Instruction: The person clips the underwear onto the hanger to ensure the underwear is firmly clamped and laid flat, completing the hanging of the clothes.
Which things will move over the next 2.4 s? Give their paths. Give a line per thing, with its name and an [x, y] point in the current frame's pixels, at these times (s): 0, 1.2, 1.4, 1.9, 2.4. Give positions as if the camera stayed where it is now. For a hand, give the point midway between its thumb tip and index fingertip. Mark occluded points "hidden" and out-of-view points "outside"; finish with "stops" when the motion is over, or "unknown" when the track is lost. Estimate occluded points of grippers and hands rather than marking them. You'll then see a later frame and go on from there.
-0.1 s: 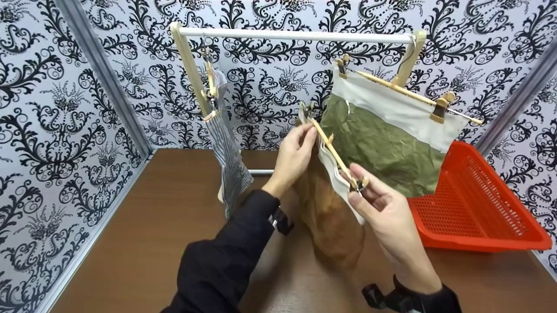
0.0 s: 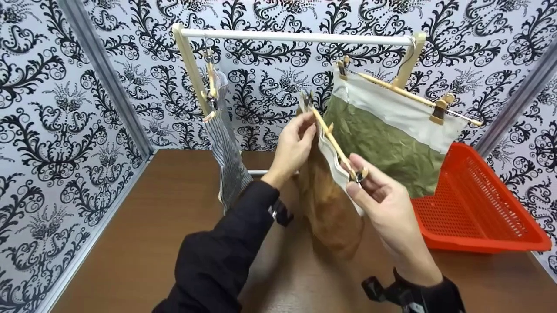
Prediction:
wooden clip hanger with brown underwear: [330, 181] [308, 134] [306, 135] [300, 138] [301, 138]
left hand: [317, 122] [296, 86] [295, 89] [290, 94] [290, 91]
right hand: [352, 172] [312, 101] [310, 102] [298, 104] [308, 110]

